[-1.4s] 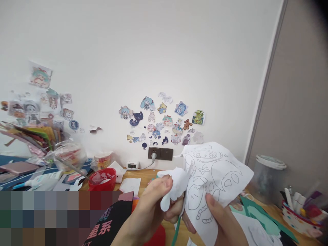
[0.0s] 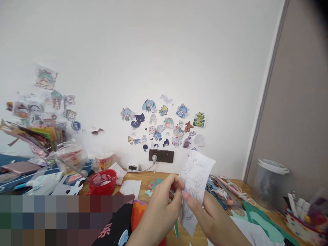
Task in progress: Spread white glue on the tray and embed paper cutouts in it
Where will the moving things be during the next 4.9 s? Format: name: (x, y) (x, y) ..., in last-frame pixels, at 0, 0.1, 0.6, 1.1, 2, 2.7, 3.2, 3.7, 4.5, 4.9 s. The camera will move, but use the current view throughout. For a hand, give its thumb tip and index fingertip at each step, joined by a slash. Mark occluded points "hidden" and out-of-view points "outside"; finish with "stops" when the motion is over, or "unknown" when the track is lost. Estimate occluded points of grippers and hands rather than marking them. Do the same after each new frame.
white sheet with cartoon line drawings: (195, 188) (195, 188) (198, 181) (194, 192) (194, 190) (195, 187) (195, 186) (197, 188) (174, 226) (212, 225)
long wavy white paper cutout: (178, 190) (179, 192) (184, 198) (180, 192) (174, 181) (170, 179) (169, 178) (213, 213) outside (260, 242)
white sheet with a small sketch: (249, 232) (249, 232) (249, 232) (249, 232) (249, 232) (249, 232) (249, 232) (249, 232) (249, 232) (267, 221)
left hand: (181, 188)/(184, 191) (183, 189)/(185, 188) (197, 195)/(187, 188) (189, 187)/(186, 204) (171, 170)/(173, 183) (167, 167)/(167, 181) (162, 163)/(171, 167) unknown
right hand: (186, 190)/(178, 182) (187, 185)/(179, 176) (192, 180)/(184, 180) (192, 179)/(188, 178) (203, 172)/(193, 162) (207, 171)/(197, 161) (206, 172)/(198, 162) (205, 176)/(195, 166) outside outside/(267, 236)

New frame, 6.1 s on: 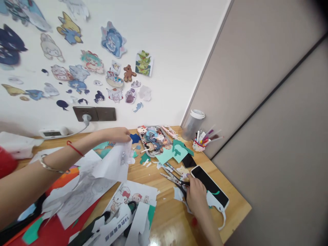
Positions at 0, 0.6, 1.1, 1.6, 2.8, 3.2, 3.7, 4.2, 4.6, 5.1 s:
white sheet with a small sketch: (115, 163) (105, 169) (103, 164) stops
black-handled scissors: (180, 184) (174, 196) (186, 196) (172, 204) stops
patterned teal pencil: (171, 172) (170, 174) (161, 172) (143, 198) stops
small scalloped white paper cutout: hidden hidden hidden (182, 173) (182, 173) (181, 172) (176, 168) (176, 161) (175, 157) (173, 155)
left hand: (131, 141)/(127, 143) (133, 157)/(133, 151) (152, 161)/(153, 160) (173, 182)/(171, 183) (180, 173)/(178, 169) (180, 172)/(179, 169) (174, 166)/(173, 163) (171, 162)/(170, 159) (170, 157)/(169, 155) (169, 157)/(168, 154)
right hand: (191, 188)/(186, 177) (176, 173)/(176, 170) (165, 174)/(165, 175) (189, 175)/(187, 179) (184, 173)/(179, 170) (184, 171)/(181, 171) (183, 171)/(182, 171) (183, 187)/(183, 187) (179, 177)/(181, 177) (179, 174)/(177, 169)

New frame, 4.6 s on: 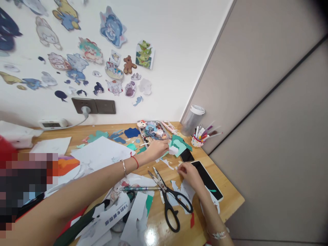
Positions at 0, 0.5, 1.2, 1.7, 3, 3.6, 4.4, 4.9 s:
small scalloped white paper cutout: (173, 150) (172, 149) (172, 150) (170, 150) (164, 162) (165, 169) (139, 157) (49, 165)
left hand: (169, 151)/(168, 148) (168, 150)/(166, 148) (167, 151)/(166, 148) (165, 150)/(164, 147) (160, 159)/(158, 163) (164, 166)/(161, 167) (136, 150)/(134, 158) (51, 160)/(59, 159)
right hand: (177, 170)/(179, 170) (177, 167)/(175, 162) (180, 167)/(176, 163) (181, 167)/(169, 155) (180, 159)/(180, 159) (187, 168)/(183, 167) (141, 151)/(141, 150) (67, 153)/(72, 158)

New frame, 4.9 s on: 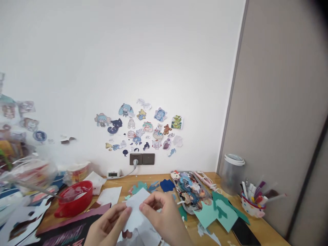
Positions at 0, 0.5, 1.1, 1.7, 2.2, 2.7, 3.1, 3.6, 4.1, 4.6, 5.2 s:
small scalloped white paper cutout: (134, 214) (132, 205) (125, 207) (126, 207) (124, 206) (122, 205) (124, 207) (126, 210) (127, 202) (127, 205) (127, 205)
left hand: (133, 209)/(131, 210) (126, 204)/(124, 206) (117, 199)/(120, 201) (111, 194)/(119, 197) (116, 198)/(117, 196) (114, 198)/(114, 195) (118, 201)/(119, 203) (119, 203)/(121, 204) (118, 205)/(121, 206) (116, 200)/(121, 204) (124, 205)/(124, 210)
right hand: (143, 205)/(143, 209) (141, 197)/(141, 207) (132, 201)/(133, 213) (134, 201)/(136, 205) (136, 204)/(131, 204) (132, 202)/(131, 204) (131, 201)/(133, 198) (132, 200)/(135, 203) (135, 196)/(136, 203) (133, 200)/(143, 204) (131, 200)/(139, 199)

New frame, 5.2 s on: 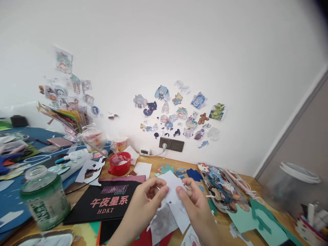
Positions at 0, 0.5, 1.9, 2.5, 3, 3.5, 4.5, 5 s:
left hand: (170, 187)/(168, 191) (165, 182)/(164, 188) (167, 184)/(164, 194) (166, 183)/(164, 192) (166, 182)/(164, 193) (164, 182)/(163, 184) (167, 184)/(165, 191) (171, 187)/(167, 190)
right hand: (178, 186)/(181, 185) (174, 187)/(171, 185) (181, 184)/(180, 193) (181, 184)/(180, 194) (181, 183)/(180, 194) (176, 191)/(176, 199) (180, 187)/(180, 194) (180, 189)/(179, 191)

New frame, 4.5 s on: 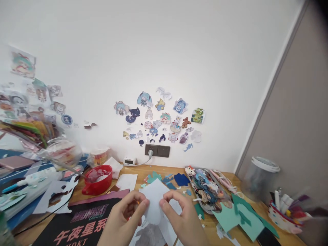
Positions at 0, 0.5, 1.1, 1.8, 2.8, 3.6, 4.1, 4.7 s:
small scalloped white paper cutout: (154, 207) (154, 208) (153, 208) (156, 201) (155, 202) (180, 240) stops
left hand: (148, 197)/(147, 205) (152, 200)/(149, 203) (148, 202)/(148, 202) (150, 201)/(149, 210) (151, 201)/(148, 213) (179, 235)/outside stops
right hand: (162, 198)/(163, 206) (162, 200)/(161, 202) (160, 201)/(160, 204) (164, 196)/(164, 195) (163, 197)/(163, 196) outside outside outside

